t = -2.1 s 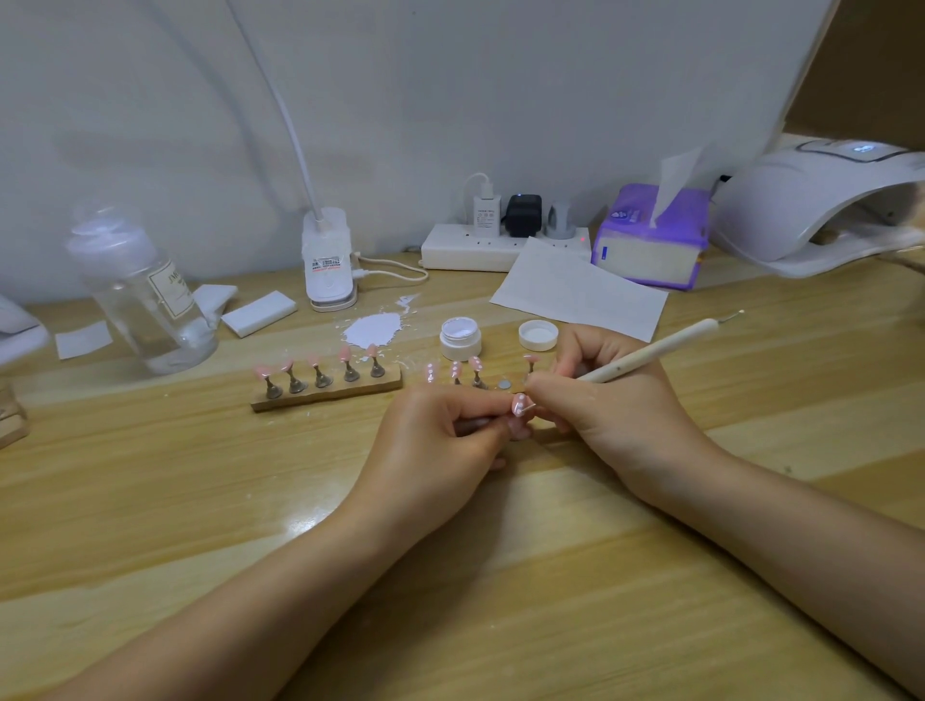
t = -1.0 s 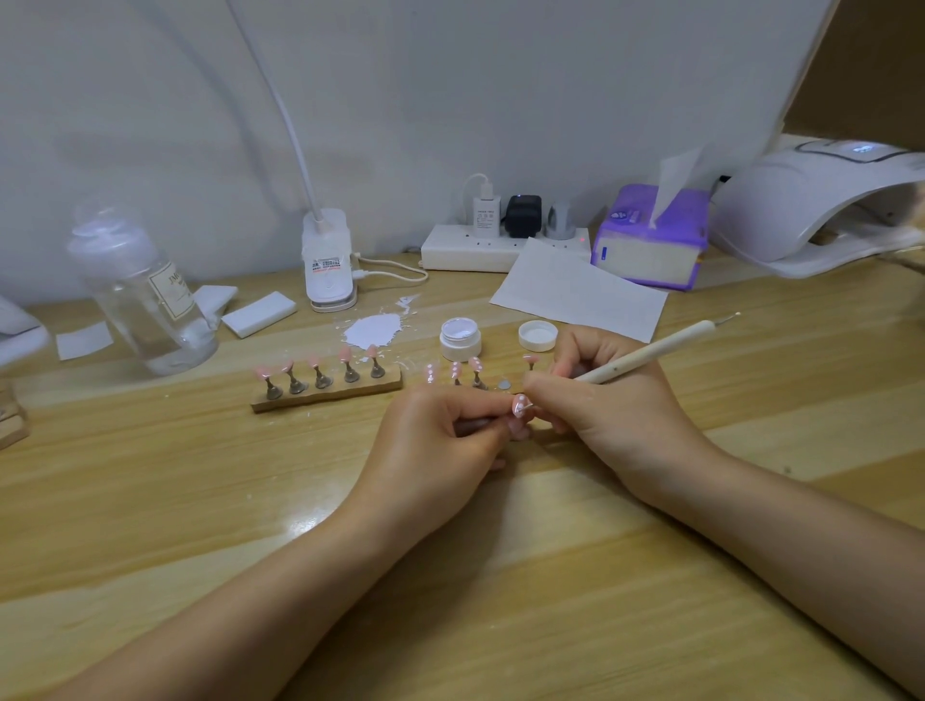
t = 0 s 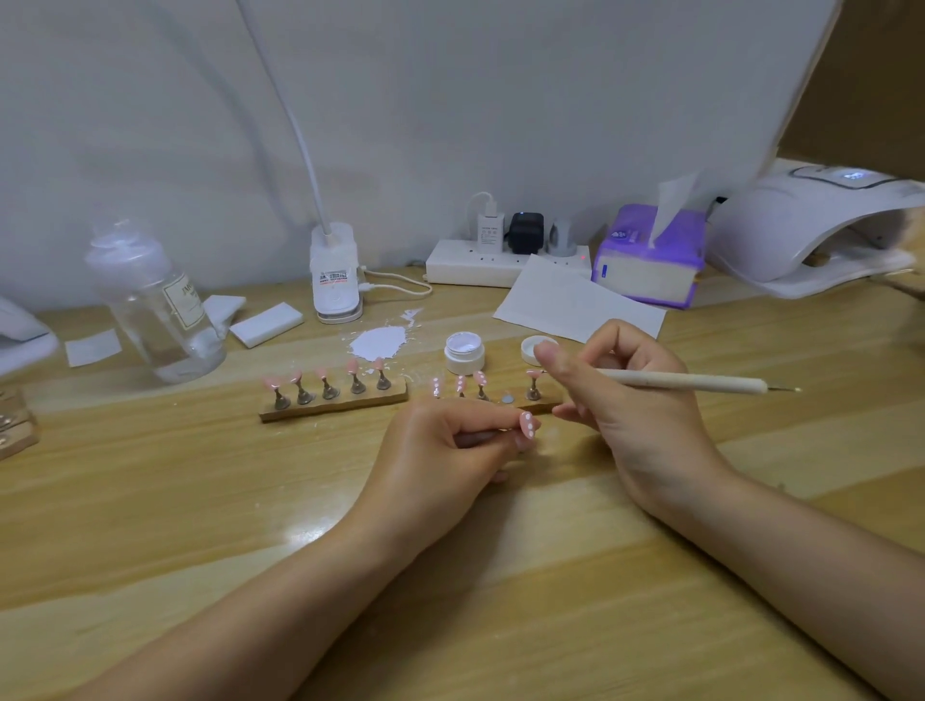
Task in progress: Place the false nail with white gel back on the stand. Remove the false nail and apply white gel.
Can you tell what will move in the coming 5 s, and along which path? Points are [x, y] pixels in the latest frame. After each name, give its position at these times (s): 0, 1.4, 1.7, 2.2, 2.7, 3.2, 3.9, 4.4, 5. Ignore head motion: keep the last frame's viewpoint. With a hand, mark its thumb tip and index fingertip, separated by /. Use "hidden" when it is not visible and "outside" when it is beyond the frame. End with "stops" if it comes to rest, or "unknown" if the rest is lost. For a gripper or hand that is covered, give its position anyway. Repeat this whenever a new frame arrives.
white dotting pen: [668, 380] [493, 282] [578, 277] [654, 366] [645, 368] [640, 369] [642, 368] [661, 365] [663, 373]
right hand: [534, 342]/[585, 371] [447, 302]/[477, 309] [498, 229]/[507, 281] [530, 331]/[577, 385] [529, 380]/[562, 412] [524, 378]/[561, 410] [527, 374]/[564, 406] [545, 339]/[589, 387] [548, 329]/[579, 386]

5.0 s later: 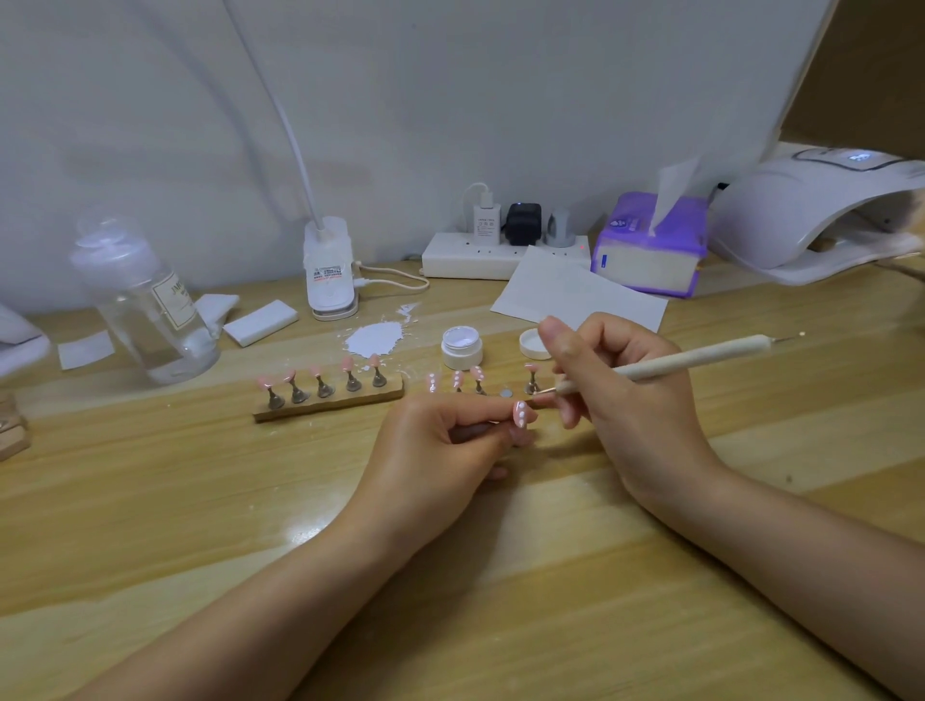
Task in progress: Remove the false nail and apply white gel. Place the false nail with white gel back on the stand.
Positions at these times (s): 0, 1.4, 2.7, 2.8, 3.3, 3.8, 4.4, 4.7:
white dotting pen: [665, 364] [639, 368] [615, 392] [610, 400] [605, 410] [592, 383] [582, 382] [631, 351]
pink false nail on metal holder: [520, 413] [520, 414] [506, 391] [503, 391] [505, 389] [506, 363] stops
left hand: [526, 423]/[560, 413] [525, 426]/[563, 418] [522, 404]/[547, 392] [519, 401]/[546, 384] [517, 403]/[545, 391] [539, 425]/[551, 430] [529, 422]/[547, 426] [520, 419]/[539, 420]
right hand: [545, 320]/[577, 380] [520, 375]/[567, 405] [501, 397]/[525, 338] [494, 414]/[517, 345] [493, 404]/[506, 356] [493, 370]/[508, 338] [493, 380]/[504, 346] [544, 309]/[542, 309]

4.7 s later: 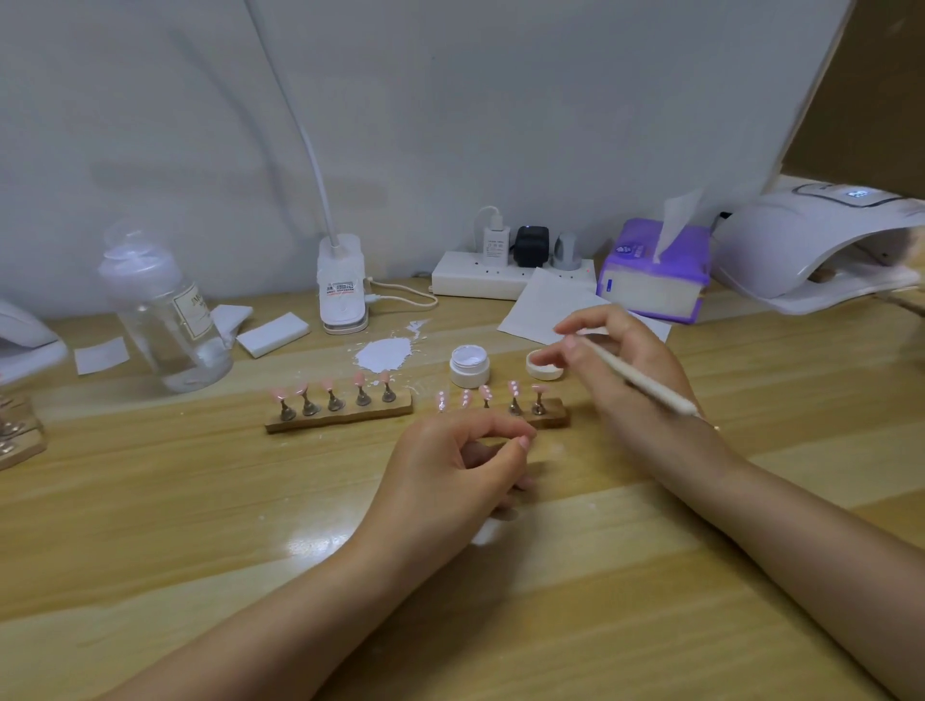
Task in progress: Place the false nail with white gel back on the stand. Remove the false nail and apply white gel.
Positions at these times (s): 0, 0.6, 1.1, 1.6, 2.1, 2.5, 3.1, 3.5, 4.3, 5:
white dotting pen: [636, 377] [609, 404] [629, 420] [649, 399] [636, 346] [623, 282] [516, 294] [502, 301] [581, 280] [649, 388]
pink false nail on metal holder: [538, 393] [541, 392] [541, 402] [516, 396] [504, 394] [500, 396] [502, 405] [500, 407] [502, 410] [532, 436]
left hand: [527, 439]/[546, 441] [519, 437]/[547, 443] [540, 430]/[538, 389] [509, 408]/[528, 397] [512, 409]/[534, 410] [513, 409]/[531, 404] [518, 421]/[536, 415] [520, 421]/[535, 413] [523, 421]/[544, 410] [535, 440]/[576, 431]
right hand: [553, 333]/[551, 333] [524, 404]/[549, 377] [525, 394]/[569, 373] [561, 377]/[574, 354] [571, 326]/[589, 318] [600, 275]/[638, 248] [449, 283]/[484, 321] [463, 312]/[481, 324] [506, 230]/[501, 284] [533, 382]/[581, 415]

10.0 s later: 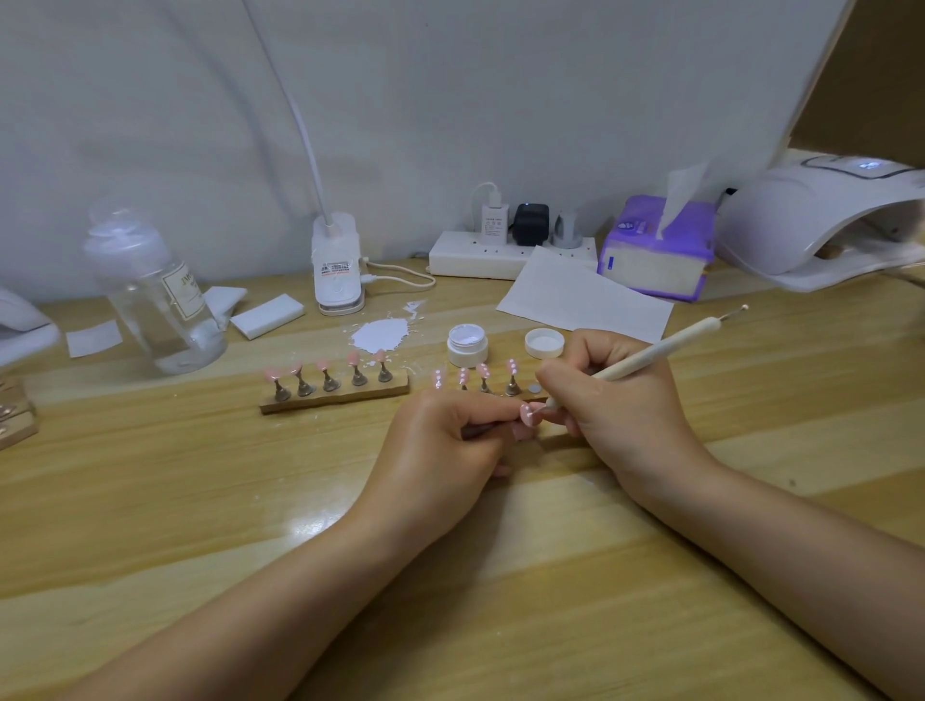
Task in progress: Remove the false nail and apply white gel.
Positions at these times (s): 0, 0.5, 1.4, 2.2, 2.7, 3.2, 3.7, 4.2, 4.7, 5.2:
right hand: [530, 372]/[575, 394] [529, 370]/[574, 396] [537, 362]/[584, 390] [525, 369]/[576, 400] [528, 374]/[569, 399] [551, 309]/[580, 369] [513, 370]/[573, 384] [519, 386]/[571, 390] stops

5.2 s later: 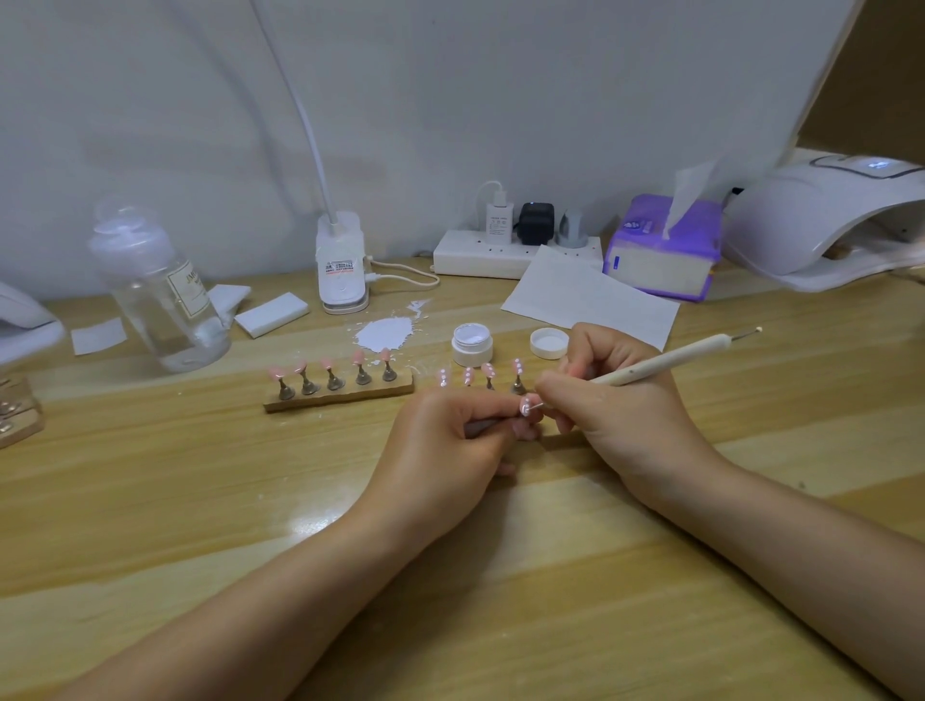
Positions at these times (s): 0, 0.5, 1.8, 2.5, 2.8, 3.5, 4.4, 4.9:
white dotting pen: [645, 369] [645, 369] [646, 369] [655, 367] [679, 364] [666, 366] [664, 362] [658, 364]
left hand: [524, 420]/[573, 425] [526, 420]/[576, 422] [525, 419]/[575, 428] [526, 420]/[573, 425] [531, 416]/[567, 412] [541, 420]/[576, 403] [548, 429]/[561, 424] [547, 429]/[563, 423]
right hand: [521, 387]/[579, 393] [518, 385]/[580, 393] [524, 385]/[579, 392] [531, 375]/[585, 390] [590, 292]/[590, 349] [532, 351]/[591, 393] [547, 374]/[600, 391] [543, 374]/[593, 385]

